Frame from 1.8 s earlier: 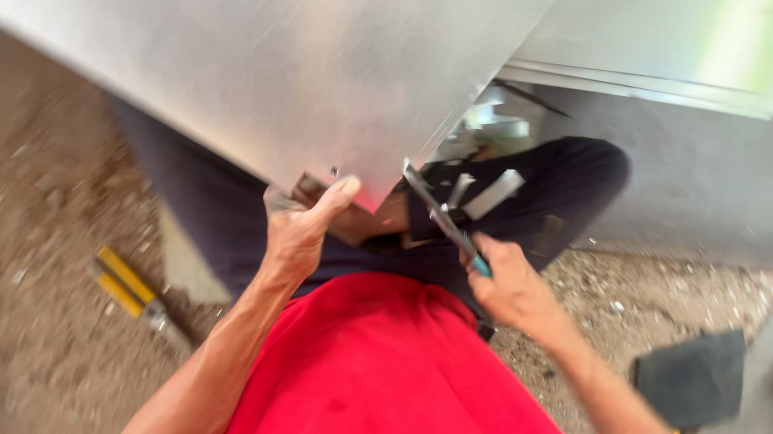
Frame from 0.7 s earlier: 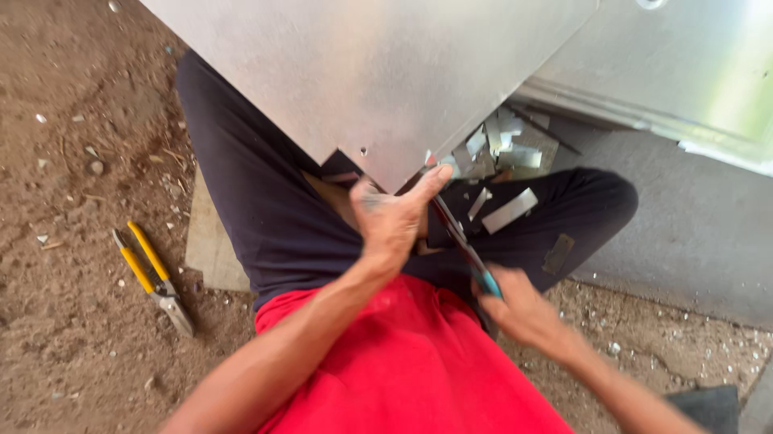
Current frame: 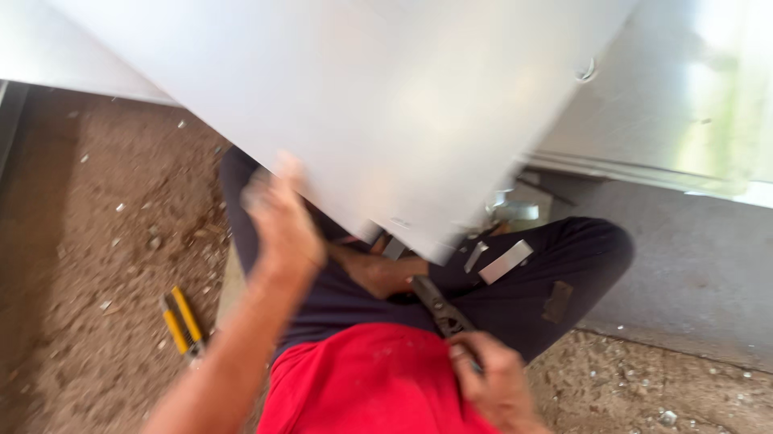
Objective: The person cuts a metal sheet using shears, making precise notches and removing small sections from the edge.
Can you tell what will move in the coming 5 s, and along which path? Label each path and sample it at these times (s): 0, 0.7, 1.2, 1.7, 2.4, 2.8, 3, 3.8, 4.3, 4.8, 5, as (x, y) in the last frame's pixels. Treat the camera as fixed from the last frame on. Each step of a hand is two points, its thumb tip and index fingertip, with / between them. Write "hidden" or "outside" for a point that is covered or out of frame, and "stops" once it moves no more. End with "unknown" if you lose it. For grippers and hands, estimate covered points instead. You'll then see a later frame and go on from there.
teal-handled metal shears: (447, 318) (424, 326) stops
large metal sheet with round dimple: (386, 102) (629, 10) (592, 55) outside outside outside stops
large metal sheet with round dimple: (670, 96) (670, 96) (670, 96) (670, 96) (670, 96) (670, 96) outside (472, 79) (489, 105) (490, 103) (499, 105)
small dark metal marking gauge: (557, 301) (557, 301) (557, 301) (557, 301) (557, 301) (557, 301) (557, 301) (571, 289) (653, 237) (629, 263) (620, 272)
left hand: (312, 157)/(317, 159) (335, 24)/(348, 50) (434, 201)/(432, 209) (621, 40)/(609, 59) (600, 38)/(584, 50) (589, 71)/(586, 58) (560, 88)/(574, 54) (491, 247)/(535, 185) (515, 226)/(589, 203) (504, 225)/(577, 199) (510, 232)/(580, 200)
right hand: (455, 347)/(453, 336) (563, 204)/(561, 206) (614, 335)/(598, 326) (628, 237)/(622, 235) (688, 146)/(686, 150) (660, 123)/(663, 117) (636, 88)/(666, 57) (572, 288)/(589, 286) (651, 228)/(654, 220) (639, 225)/(626, 212) (623, 239)/(616, 232)

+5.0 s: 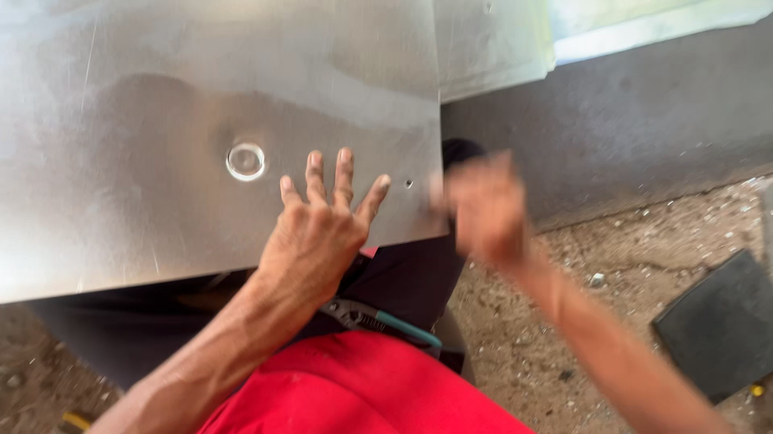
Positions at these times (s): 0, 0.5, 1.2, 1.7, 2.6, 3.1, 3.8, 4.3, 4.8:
teal-handled metal shears: (368, 319) (368, 319) (368, 319) (368, 319) (395, 329) (363, 320) (317, 313) (379, 296) (392, 302)
large metal sheet with round dimple: (217, 133) (237, 133) (234, 133) (240, 134) (230, 193) (144, 257) (169, 275) (191, 228) (231, 201)
small dark metal marking gauge: (481, 212) (481, 236) (516, 217) (395, 249) (472, 239) stops
left hand: (339, 240)/(389, 174) (337, 203)/(399, 150) (347, 199)/(401, 151) (361, 197)/(409, 149) (348, 263)/(357, 252) (211, 387)/(222, 363) (211, 381)/(230, 359) (243, 320)/(254, 303) (342, 247)/(356, 236)
right hand: (457, 187)/(445, 184) (473, 244)/(478, 231) (515, 216)/(504, 204) (407, 235)/(412, 237) (439, 359)/(444, 332) (415, 357)/(398, 328) (379, 330)/(373, 322) (420, 353)/(399, 332) (386, 389)/(365, 333)

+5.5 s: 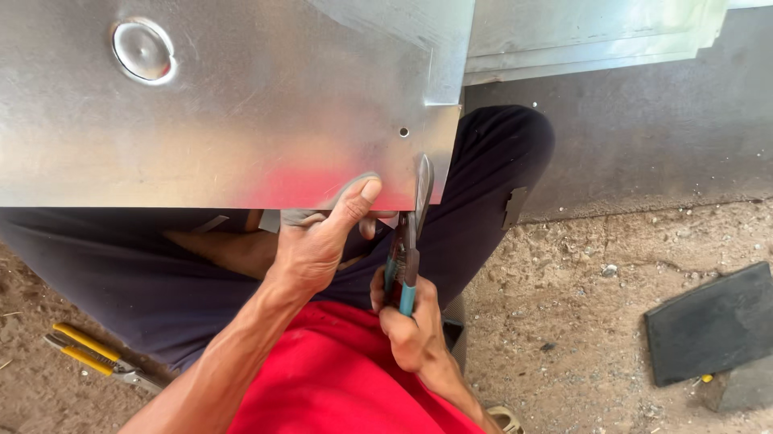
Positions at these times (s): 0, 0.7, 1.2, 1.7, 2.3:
teal-handled metal shears: (411, 235) (398, 229) (420, 259) (414, 264) (414, 264)
large metal sheet with round dimple: (230, 102) (201, 75) (185, 31) outside outside
left hand: (375, 185)/(382, 180) (366, 198)/(372, 192) (400, 180)/(395, 168) (427, 127)/(416, 115) (392, 143)/(382, 127)
right hand: (390, 310)/(379, 292) (379, 274)/(370, 263) (425, 310)/(429, 302) (633, 57)/(586, 58) (613, 144)/(600, 137)

